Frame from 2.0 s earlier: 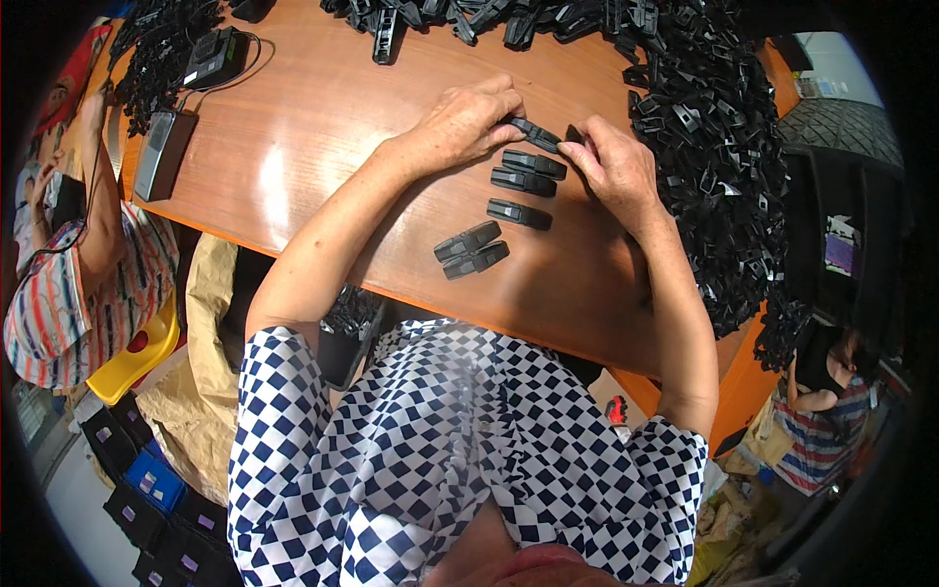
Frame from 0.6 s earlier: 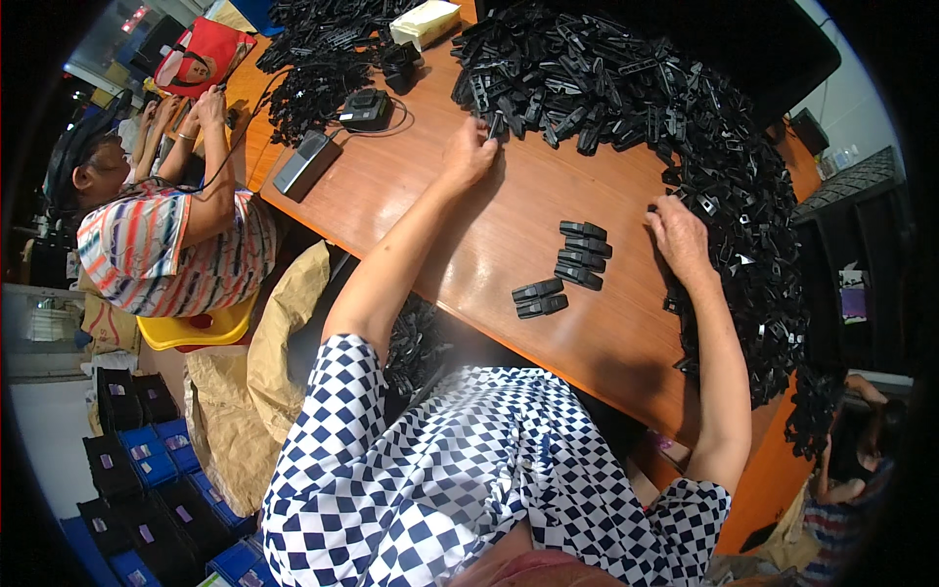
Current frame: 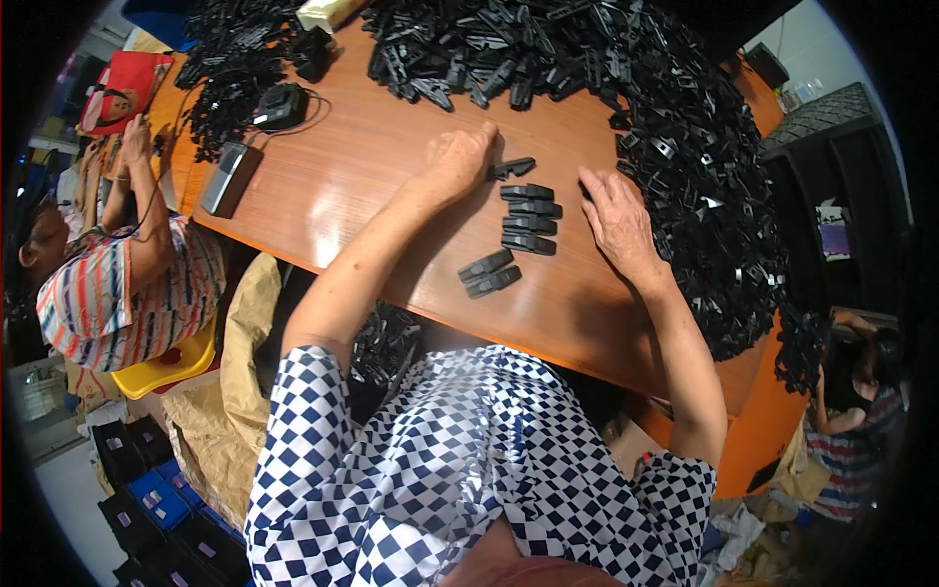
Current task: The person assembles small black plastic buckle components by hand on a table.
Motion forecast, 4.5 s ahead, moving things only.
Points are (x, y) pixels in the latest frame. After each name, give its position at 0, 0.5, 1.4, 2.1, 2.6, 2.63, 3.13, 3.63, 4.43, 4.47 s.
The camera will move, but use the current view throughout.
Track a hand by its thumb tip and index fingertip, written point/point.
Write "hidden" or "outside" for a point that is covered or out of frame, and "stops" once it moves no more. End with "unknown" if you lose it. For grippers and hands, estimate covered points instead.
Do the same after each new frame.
black plastic buckle: (527, 192) (527, 192) (527, 192) (527, 192) (527, 192) (527, 192) (495, 205) hidden hidden hidden
black plastic buckle: (534, 208) (534, 208) (534, 208) (534, 208) (534, 208) (534, 208) (501, 222) hidden hidden hidden
black plastic buckle: (530, 225) (530, 225) (530, 225) (530, 225) (530, 225) (530, 225) (498, 239) hidden hidden hidden
black plastic buckle: (528, 244) (528, 244) (528, 244) (528, 244) (528, 244) (528, 244) (495, 256) hidden hidden hidden
black plastic buckle: (512, 169) (525, 148) (548, 173) (549, 184) (540, 176) (542, 175) (527, 183) hidden hidden hidden
small black plastic clip: hidden (592, 188) (596, 186) (587, 184) (553, 179) (555, 174) hidden hidden hidden hidden
left hand: (488, 146)/(493, 134) (519, 157)/(516, 142) (531, 172)/(528, 160) (536, 184)/(534, 172) (534, 179)/(534, 166) (536, 176)/(536, 163) (520, 298)/(525, 270) (367, 321)/(348, 302) (607, 98)/(639, 66) (609, 97)/(641, 64)
right hand: (595, 202)/(584, 173) (587, 193)/(594, 186) (593, 190)/(604, 181) (584, 190)/(598, 186) (550, 184)/(566, 178) (551, 180)/(566, 174) (535, 204)/(534, 178) (385, 265)/(382, 238) (515, 172)/(507, 176) (514, 175)/(506, 176)

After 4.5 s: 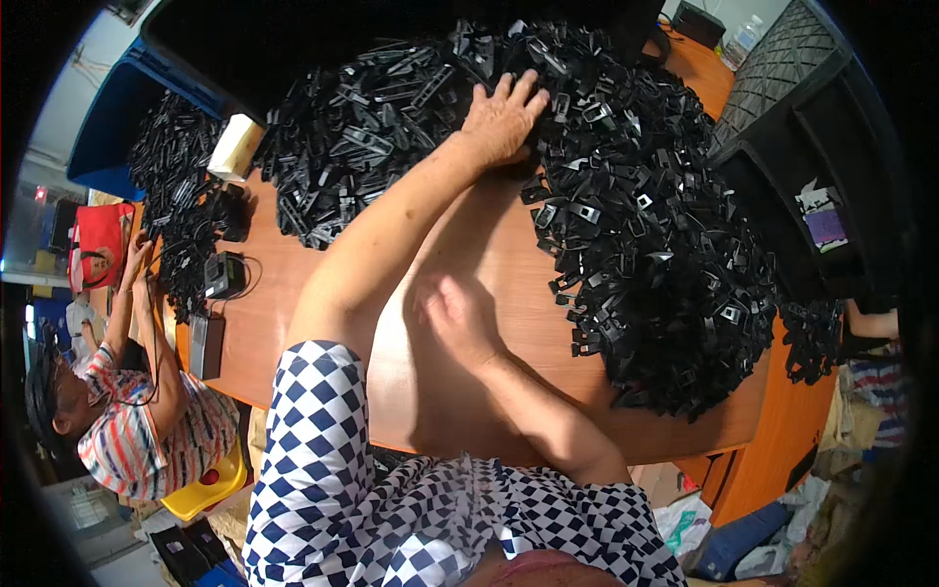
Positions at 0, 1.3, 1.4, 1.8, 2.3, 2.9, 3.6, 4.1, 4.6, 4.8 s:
handful of black plastic parts: (506, 122) (425, 257) (413, 270) (409, 281) (420, 282) stops
black plastic buckle: hidden hidden hidden hidden hidden hidden hidden hidden (494, 123) (445, 118)
left hand: (521, 146)/(544, 93) (459, 230)/(462, 197) (454, 237)/(451, 202) (460, 244)/(460, 220) (541, 171)/(540, 120) (566, 180)/(561, 121) (564, 183)/(566, 135) (554, 162)/(566, 130) (511, 136)/(502, 104) (466, 122)/(457, 98)
right hand: (429, 289)/(424, 290) (462, 238)/(461, 233) (454, 210)/(455, 194) (556, 166)/(552, 144) (592, 177)/(599, 168) (584, 174)/(577, 145) (588, 179)/(582, 158) stops

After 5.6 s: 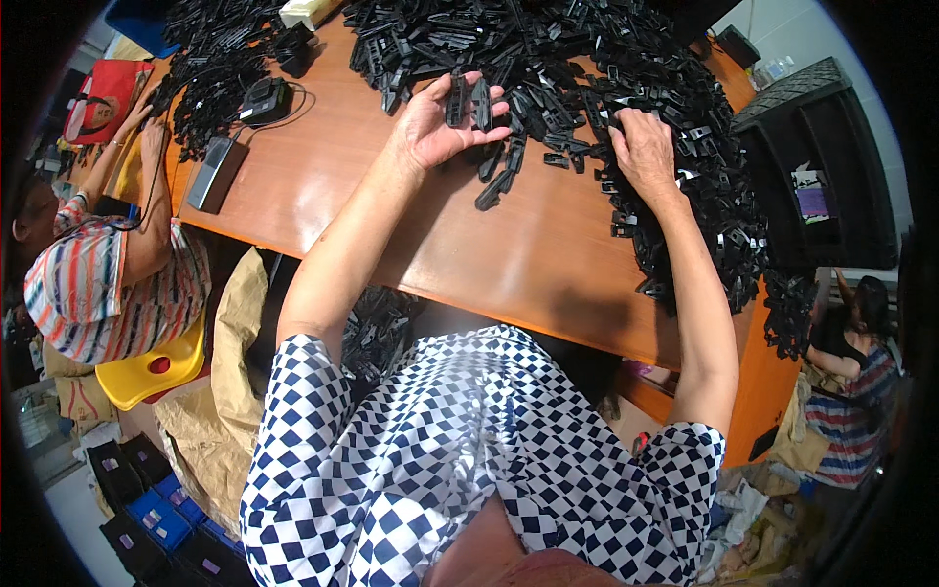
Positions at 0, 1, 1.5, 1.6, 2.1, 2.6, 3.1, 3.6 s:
black plastic buckle: (456, 103) (530, 242) (550, 267) (558, 278) (553, 299) (549, 292) (545, 287) (541, 290)
black plastic buckle: (481, 106) (539, 223) (537, 231) (537, 231) (537, 231) (537, 231) (537, 231) (537, 222)
small black plastic clip: hidden (587, 269) (589, 289) (589, 290) (595, 298) (564, 309) (547, 292) hidden
left hand: (445, 74)/(477, 75) (521, 252)/(518, 210) (525, 290)/(522, 282) (529, 303)/(535, 293) (519, 296)/(541, 278) (518, 294)/(521, 275) (517, 291)/(519, 274) (518, 230)/(519, 217)
right hand: (614, 129)/(618, 119) (583, 273)/(588, 261) (587, 299)/(595, 292) (587, 298)/(594, 290) (585, 309)/(600, 289) (551, 318)/(568, 312) (540, 301)/(553, 294) (623, 228)/(621, 223)

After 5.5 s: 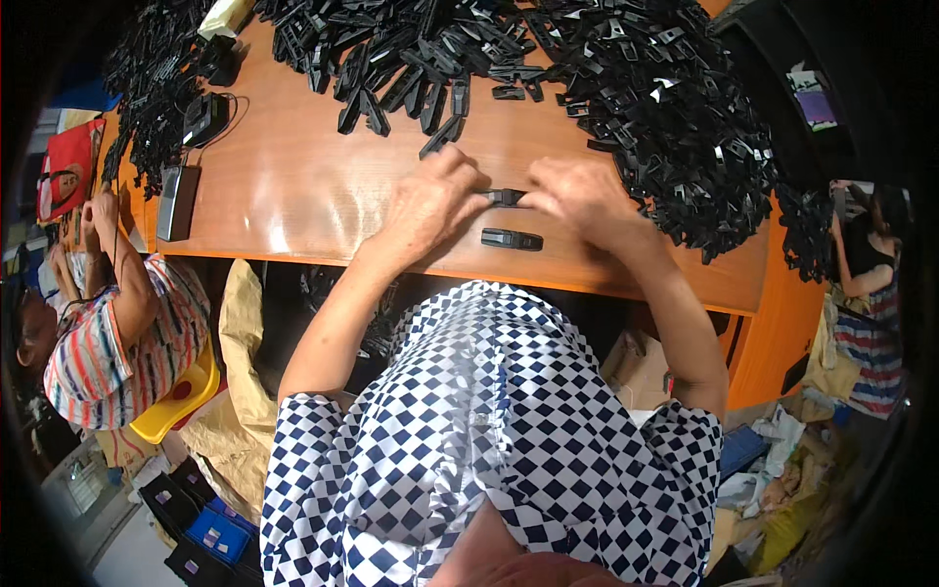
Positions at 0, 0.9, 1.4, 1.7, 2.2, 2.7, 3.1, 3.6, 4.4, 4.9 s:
black plastic buckle: (442, 136) (505, 165) (507, 172) (511, 175) (506, 177) (508, 152) (461, 156) (467, 208) (441, 208) (431, 229)
small black plastic clip: hidden (542, 166) (550, 164) (538, 180) (525, 179) (524, 148) (494, 158) (482, 217) stops
left hand: (485, 201)/(480, 180) (499, 172)/(500, 155) (492, 175)/(491, 158) (494, 181)/(490, 168) (494, 183)/(491, 169) (497, 159)/(490, 147) (426, 95)/(476, 117) (447, 149)/(465, 187) (392, 131)/(448, 178) (385, 149)/(442, 185)
right hand: (534, 187)/(549, 180) (541, 173)/(546, 162) (548, 174)/(565, 167) (541, 189)/(556, 182) (530, 190)/(542, 181) (524, 158)/(532, 144) (481, 170)/(491, 156) (466, 220)/(482, 213) (468, 226)/(473, 211) (454, 246)/(472, 236)

